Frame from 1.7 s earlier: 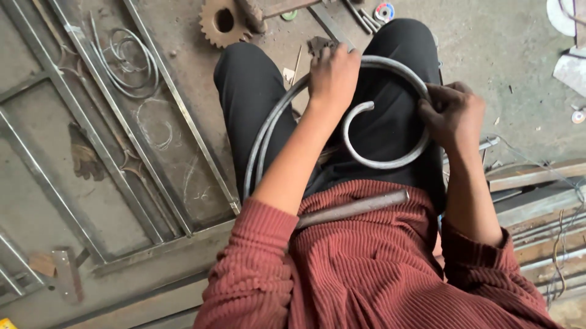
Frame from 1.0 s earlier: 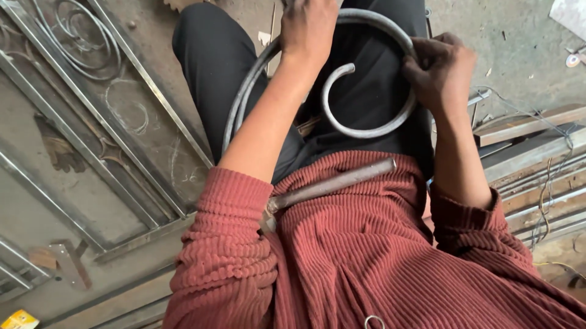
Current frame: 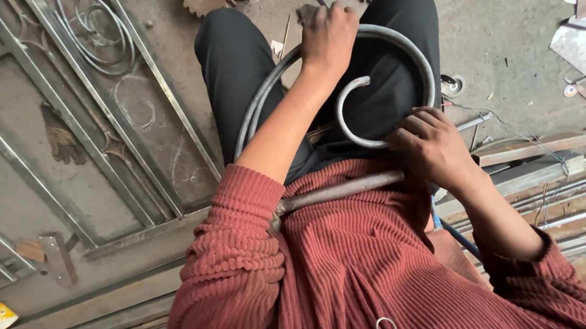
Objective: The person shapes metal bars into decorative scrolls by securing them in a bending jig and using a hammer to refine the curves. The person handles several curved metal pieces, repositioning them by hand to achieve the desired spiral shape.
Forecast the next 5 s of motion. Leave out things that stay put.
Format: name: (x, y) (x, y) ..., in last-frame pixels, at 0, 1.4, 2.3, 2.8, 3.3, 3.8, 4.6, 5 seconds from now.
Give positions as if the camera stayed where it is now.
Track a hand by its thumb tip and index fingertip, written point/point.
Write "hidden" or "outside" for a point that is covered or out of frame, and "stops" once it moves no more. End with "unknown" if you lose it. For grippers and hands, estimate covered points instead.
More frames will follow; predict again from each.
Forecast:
curved steel scroll bar: (394, 35) (391, 32) (358, 23) (365, 38) (320, 78) outside outside outside
curved steel scroll bar: (394, 39) (387, 39) (336, 46) (378, 90) stops
metal-handled hammer: (331, 193) (331, 193) (331, 193) (331, 193) (331, 193) (331, 193) (462, 50) outside
left hand: (339, 22)/(342, 20) (316, 37)/(319, 36) (330, 130)/(339, 122) (238, 124)/(237, 122) outside outside outside outside
right hand: (399, 149)/(394, 135) (401, 148)/(395, 140) (401, 150)/(394, 136) (397, 131)/(403, 125) (494, 7)/(465, 28) (375, 158)/(374, 144) (474, 123)/(477, 154) outside

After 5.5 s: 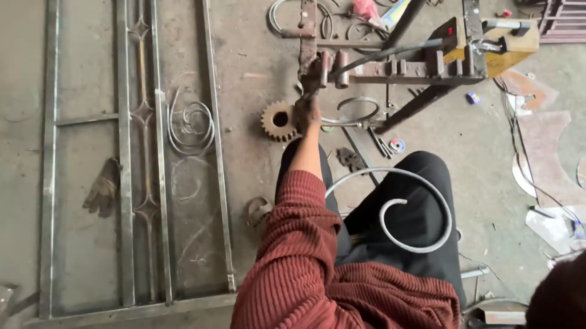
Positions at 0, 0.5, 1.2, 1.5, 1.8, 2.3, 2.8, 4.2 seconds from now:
curved steel scroll bar: (331, 122) (321, 107) (329, 133) (332, 136) (351, 148) (365, 151) (359, 138) (392, 161)
curved steel scroll bar: (407, 174) (407, 174) (407, 174) (407, 174) (407, 174) (407, 174) (407, 174) (393, 160)
metal-handled hammer: (506, 108) (450, 113) (443, 100) (449, 148) (362, 265) (354, 267) stops
left hand: (314, 94)/(313, 96) (309, 98)/(305, 102) (307, 106)/(307, 107) (316, 111)/(316, 115) (332, 109)/(327, 118) (328, 112)/(321, 127) (321, 154)/(320, 131) (307, 189)/(305, 186)
right hand: (522, 98)/(519, 118) (457, 143)/(453, 166) (455, 134)/(468, 151) (445, 205)/(461, 206) (397, 281)/(405, 268) (442, 186)/(405, 183) (424, 184)/(406, 182) (419, 192)/(420, 184)

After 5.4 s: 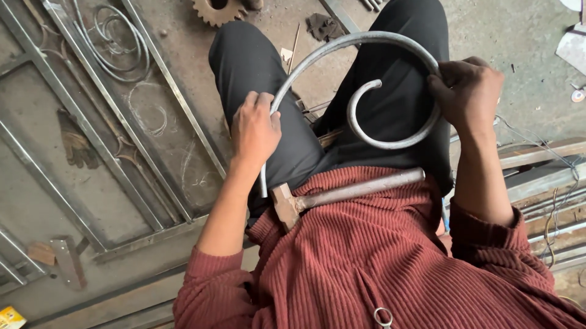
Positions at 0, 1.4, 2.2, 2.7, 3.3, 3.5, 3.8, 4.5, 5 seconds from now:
curved steel scroll bar: (403, 40) (400, 46) (396, 46) (384, 45) (401, 52) (403, 51) (377, 47) (406, 41) (410, 40)
curved steel scroll bar: (403, 44) (398, 49) (394, 49) (381, 50) (395, 56) (398, 56) (374, 51) (405, 43) (409, 41)
left hand: (277, 113)/(271, 102) (275, 123)/(271, 101) (275, 123)/(271, 103) (255, 135)/(253, 122) (268, 163)/(256, 154) (268, 163)/(257, 155) (269, 153)/(260, 151) (275, 153)/(265, 137) (277, 151)/(268, 135)
right hand: (435, 82)/(439, 70) (412, 146)/(409, 139) (412, 145)/(411, 144) (417, 148)/(416, 148) (411, 141)/(414, 139) (413, 142)/(414, 142) (415, 149)/(411, 145) (415, 147)/(407, 133) (440, 87)/(449, 77)

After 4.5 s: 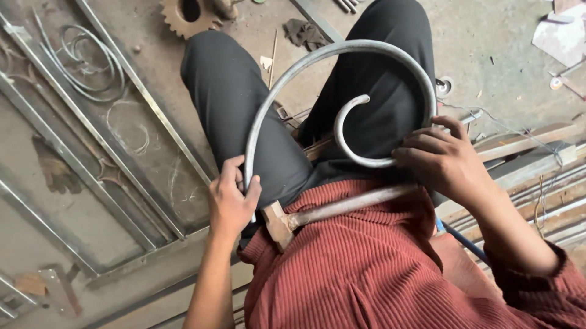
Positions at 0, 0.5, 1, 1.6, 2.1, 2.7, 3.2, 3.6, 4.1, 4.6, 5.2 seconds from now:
curved steel scroll bar: (394, 51) (397, 48) (388, 51) (402, 53) (408, 53) (401, 55) (395, 35) (374, 65) (286, 198) (203, 148) (221, 78)
curved steel scroll bar: (393, 55) (396, 51) (386, 54) (401, 54) (407, 55) (400, 58) (396, 39) (380, 61) (423, 133) stops
left hand: (257, 176)/(244, 160) (259, 174)/(247, 157) (260, 176)/(250, 158) (264, 178)/(253, 163) (267, 179)/(255, 162) (263, 180)/(253, 164) (224, 167)/(230, 154) (258, 185)/(243, 167) (194, 177)/(206, 107) (147, 26)/(136, 16) outside
right hand: (406, 167)/(397, 153) (431, 98)/(440, 87) (440, 113)/(441, 104) (434, 100)/(439, 92) (434, 98)/(439, 88) (435, 104)/(440, 94) (448, 97)/(448, 98) (366, 178)/(375, 170) (390, 149)/(392, 161) (330, 151)/(340, 127) (366, 242)/(362, 232)

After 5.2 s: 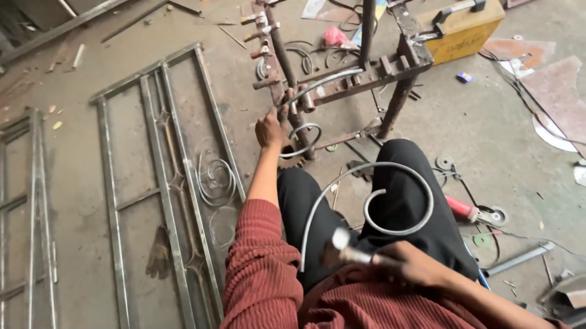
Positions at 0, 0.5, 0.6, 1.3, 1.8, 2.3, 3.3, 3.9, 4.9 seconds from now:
curved steel scroll bar: (286, 154) (281, 144) (280, 143) (282, 149) (274, 148) (253, 163) (318, 149) (363, 113) (371, 143)
curved steel scroll bar: (398, 166) (398, 166) (398, 166) (398, 166) (398, 166) (398, 166) (398, 166) (398, 166) (377, 147)
metal-handled hammer: (366, 259) (475, 46) (453, 29) (363, 93) (356, 83) (362, 259) stops
left hand: (286, 106)/(278, 115) (282, 107)/(275, 115) (282, 108)/(274, 115) (279, 118)/(268, 121) (272, 115)/(264, 123) (224, 130)/(232, 142) (264, 143)/(283, 156) (308, 167)/(305, 157) (319, 176)/(318, 166)
right hand: (376, 257)/(376, 260) (415, 82)/(417, 88) (374, 100)/(384, 106) (369, 105)/(381, 108) (359, 105)/(367, 111) (394, 263)/(380, 242) (394, 144)/(379, 146) (409, 143)/(409, 138) (425, 176)/(425, 171)

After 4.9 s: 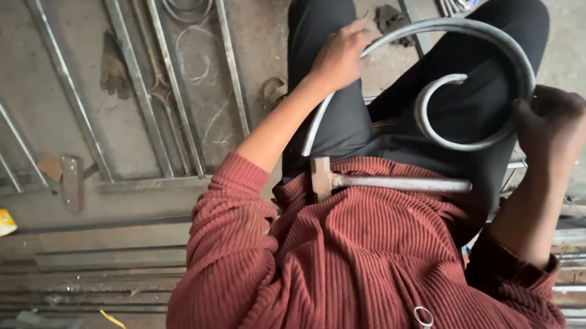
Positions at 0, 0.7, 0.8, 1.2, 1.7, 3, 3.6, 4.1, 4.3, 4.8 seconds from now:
curved steel scroll bar: (485, 29) (510, 42) (510, 41) (521, 68) (522, 74) (515, 87) (491, 170) (523, 105) (528, 99) (531, 97)
curved steel scroll bar: (483, 35) (506, 46) (507, 45) (517, 72) (518, 77) (509, 90) (489, 168) (519, 107) (523, 101) (529, 95)
left hand: (370, 57)/(376, 39) (371, 63)/(383, 39) (370, 64)/(382, 40) (363, 37)/(353, 35) (339, 116)/(340, 85) (332, 120)/(337, 91) (340, 99)/(342, 92) (333, 140)/(332, 99) stops
right hand: (524, 113)/(528, 103) (519, 121)/(534, 102) (520, 121)/(534, 103) (511, 131)/(518, 116) (513, 134)/(517, 120) (507, 145)/(514, 129) (499, 140)/(503, 130) (506, 134)/(507, 128) (513, 138)/(522, 122) (570, 137)/(539, 133)

